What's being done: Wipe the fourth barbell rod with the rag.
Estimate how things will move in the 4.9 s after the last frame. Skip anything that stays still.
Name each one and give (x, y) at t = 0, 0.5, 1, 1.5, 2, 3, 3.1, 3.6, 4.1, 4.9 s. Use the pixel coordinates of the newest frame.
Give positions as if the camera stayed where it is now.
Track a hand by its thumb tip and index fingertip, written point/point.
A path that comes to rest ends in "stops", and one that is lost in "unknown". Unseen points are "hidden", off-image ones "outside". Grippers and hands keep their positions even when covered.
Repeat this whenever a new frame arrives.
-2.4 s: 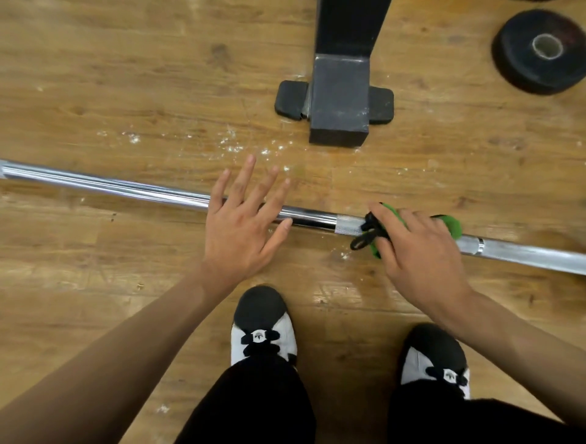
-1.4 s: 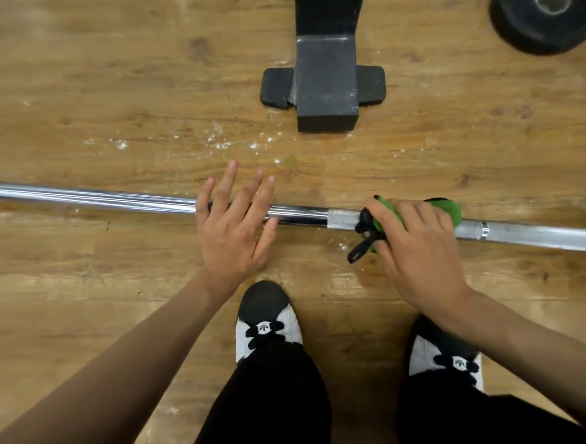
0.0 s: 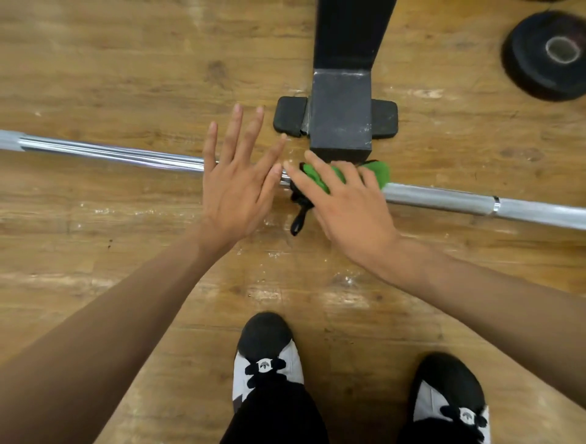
silver barbell rod: (186, 163) (188, 133) (193, 125) (189, 146) (175, 197) (155, 259) (154, 256) (169, 231) (168, 211) (185, 191)
green and black rag: (337, 178) (377, 153) (419, 149) (419, 170) (390, 224) (393, 280) (423, 286) (344, 247) (375, 231) (351, 213)
left hand: (279, 159)/(282, 131) (277, 140)/(279, 112) (278, 129)/(275, 126) (272, 155)/(269, 138) (263, 213)/(257, 182) (259, 268)/(250, 232) (261, 266)/(252, 232) (263, 238)/(255, 214) (268, 218)/(258, 197) (274, 194)/(260, 174)
right hand: (318, 203)/(295, 153) (350, 172)/(337, 125) (394, 167)/(379, 121) (395, 190)/(393, 142) (375, 237)/(364, 192) (367, 299)/(356, 252) (402, 302)/(385, 252) (327, 264)/(309, 220) (339, 249)/(337, 198) (322, 220)/(322, 190)

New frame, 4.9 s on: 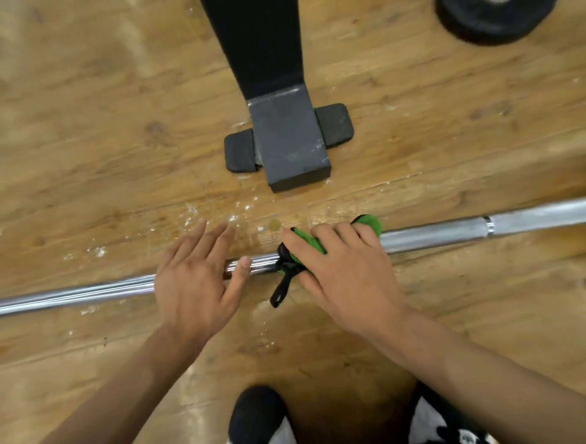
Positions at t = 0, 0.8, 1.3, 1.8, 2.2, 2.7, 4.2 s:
silver barbell rod: (146, 285) (132, 272) (127, 269) (132, 273) (128, 286) (130, 294) (136, 219)
green and black rag: (328, 243) (322, 231) (320, 224) (351, 224) (344, 243) (328, 258) (376, 164)
left hand: (243, 249)/(226, 227) (224, 240)/(202, 206) (190, 244)/(166, 227) (197, 244)/(171, 242) (183, 260)/(168, 254) (181, 273)/(168, 259) (196, 188)/(205, 192)
right hand: (299, 263)/(291, 227) (299, 241)/(296, 214) (282, 234)/(295, 218) (316, 227)/(328, 216) (316, 244)/(324, 230) (301, 261)/(305, 242) (345, 163)/(354, 153)

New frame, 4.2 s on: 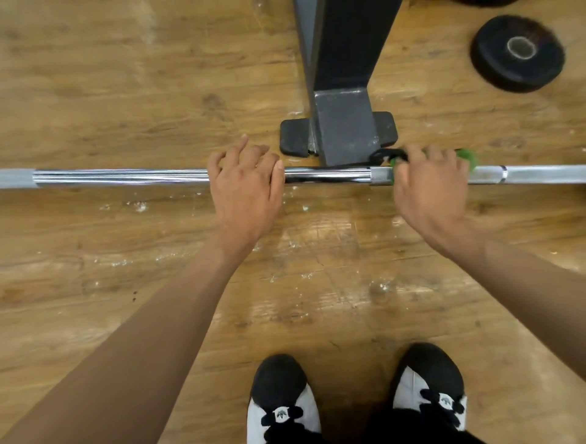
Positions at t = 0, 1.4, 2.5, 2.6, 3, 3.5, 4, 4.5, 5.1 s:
silver barbell rod: (202, 176) (210, 153) (205, 178) (210, 188) (206, 238) (206, 275) (214, 261) (223, 250) (207, 255)
green and black rag: (428, 164) (340, 139) (403, 162) (352, 173) (402, 223) (389, 257) (324, 245) (335, 235) (338, 240)
left hand: (271, 156)/(268, 164) (268, 141)/(268, 120) (263, 176)/(266, 156) (264, 192)/(267, 162) (277, 252)/(266, 206) (277, 297)/(267, 249) (283, 285)/(266, 234) (268, 281)/(258, 226) (202, 252)/(200, 208)
right hand: (403, 159)/(407, 153) (313, 164)/(301, 117) (370, 172)/(370, 151) (324, 189)/(322, 158) (373, 233)/(374, 209) (364, 266)/(366, 242) (303, 248)/(308, 243) (309, 245)/(313, 225) (300, 238)/(317, 214)

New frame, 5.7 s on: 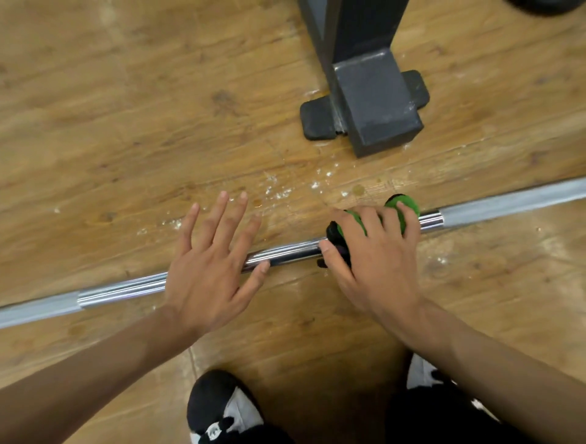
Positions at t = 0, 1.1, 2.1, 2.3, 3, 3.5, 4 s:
silver barbell rod: (261, 259) (261, 250) (258, 257) (262, 263) (262, 269) (260, 224) (255, 196)
green and black rag: (371, 225) (312, 226) (323, 232) (314, 244) (403, 235) (333, 203) (293, 179)
left hand: (266, 254)/(252, 210) (260, 245)/(234, 196) (242, 252)/(226, 222) (244, 263)/(225, 232) (247, 275)/(235, 237) (238, 226)/(231, 212) (235, 192)/(228, 192)
right hand: (328, 235)/(341, 213) (282, 237)/(282, 222) (297, 238)/(300, 226) (291, 249)/(286, 234) (384, 230)/(384, 224) (312, 215)/(317, 191) (278, 190)/(281, 174)

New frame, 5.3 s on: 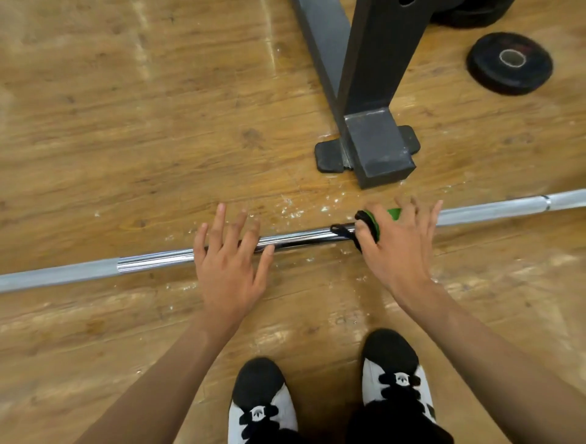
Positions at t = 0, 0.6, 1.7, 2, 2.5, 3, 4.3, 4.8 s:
silver barbell rod: (266, 244) (268, 258) (267, 207) (266, 193) (266, 182) (266, 187) (279, 279) (274, 274)
green and black rag: (385, 222) (400, 232) (349, 191) (320, 187) (284, 180) (283, 184) (326, 272) (305, 266)
left hand: (265, 240)/(250, 220) (267, 257)/(253, 227) (246, 210)/(237, 182) (246, 194)/(237, 172) (243, 180)/(235, 175) (243, 185)/(235, 177) (264, 305)/(245, 267) (262, 300)/(245, 259)
right hand: (364, 220)/(370, 215) (384, 229)/(390, 201) (331, 188)/(331, 160) (296, 186)/(303, 169) (281, 191)/(264, 157) (269, 198)/(256, 163) (301, 266)/(306, 260) (282, 265)/(286, 256)

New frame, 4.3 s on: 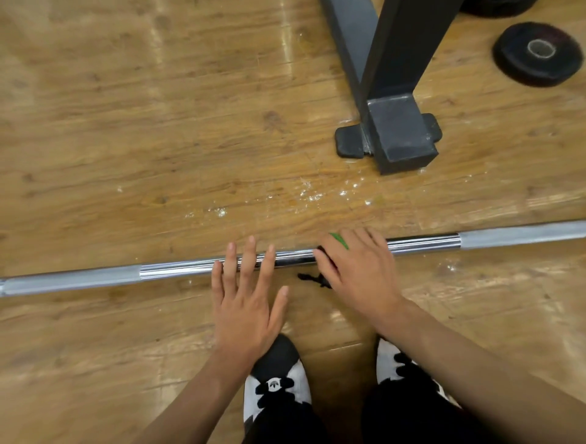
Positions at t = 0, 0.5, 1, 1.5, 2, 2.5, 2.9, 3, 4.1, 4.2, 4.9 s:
silver barbell rod: (299, 256) (295, 251) (299, 234) (301, 243) (303, 232) (303, 221) (310, 227) (309, 229) (292, 211) (291, 215) (271, 210)
green and black rag: (346, 251) (326, 244) (381, 222) (432, 232) (325, 229) (328, 213) (327, 223) (326, 225) (322, 207) (324, 210) (310, 205)
left hand: (283, 280)/(267, 243) (282, 275)/(267, 235) (291, 254)/(265, 220) (290, 267)/(263, 230) (279, 256)/(261, 218) (282, 246)/(267, 203) (233, 230)/(219, 204) (222, 228)/(211, 203) (183, 222)/(182, 188) (163, 216)/(160, 188) (165, 205)/(154, 179)
right hand: (322, 244)/(326, 239) (304, 241)/(306, 235) (363, 215)/(364, 217) (416, 222)/(418, 215) (303, 232)/(302, 216) (306, 213)/(309, 206) (304, 220)/(311, 210) (305, 220)/(311, 210) (306, 197)/(311, 194) (307, 202)/(312, 199) (293, 197)/(300, 188)

